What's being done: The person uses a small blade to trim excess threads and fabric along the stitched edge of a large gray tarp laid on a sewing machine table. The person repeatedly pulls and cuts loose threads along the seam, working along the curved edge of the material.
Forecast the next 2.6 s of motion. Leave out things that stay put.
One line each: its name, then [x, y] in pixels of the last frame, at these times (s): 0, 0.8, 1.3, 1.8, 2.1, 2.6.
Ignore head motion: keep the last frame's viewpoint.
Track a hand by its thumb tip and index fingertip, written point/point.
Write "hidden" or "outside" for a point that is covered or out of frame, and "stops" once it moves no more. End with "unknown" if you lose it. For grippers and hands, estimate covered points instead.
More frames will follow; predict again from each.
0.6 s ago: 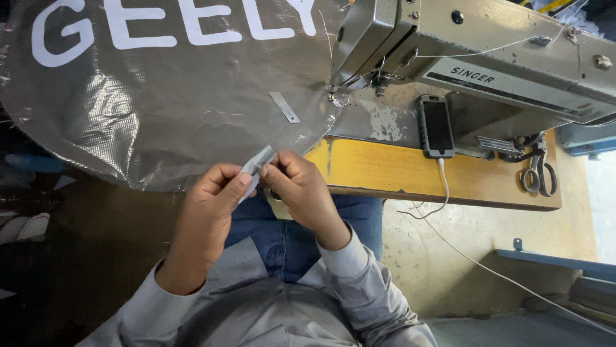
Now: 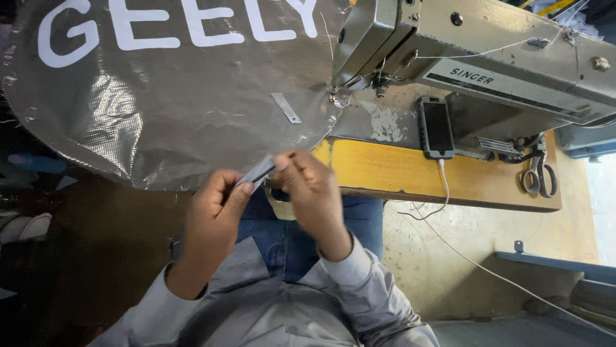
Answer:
gray fabric strip: [258, 172] [154, 201] [223, 146] [111, 200] [107, 161] [214, 148]
thin black cord: [268, 173] [306, 207] [253, 149] [329, 156] [336, 149] [243, 170]
left hand: [249, 183]/[248, 187] [135, 211]/[132, 204] [206, 154]/[201, 150] [90, 207]/[87, 197] [87, 172]/[76, 168] [202, 151]/[193, 153]
right hand: [279, 158]/[278, 169] outside/[602, 163] [253, 159]/[252, 153] outside [406, 127]/[402, 102] [236, 183]/[243, 201]

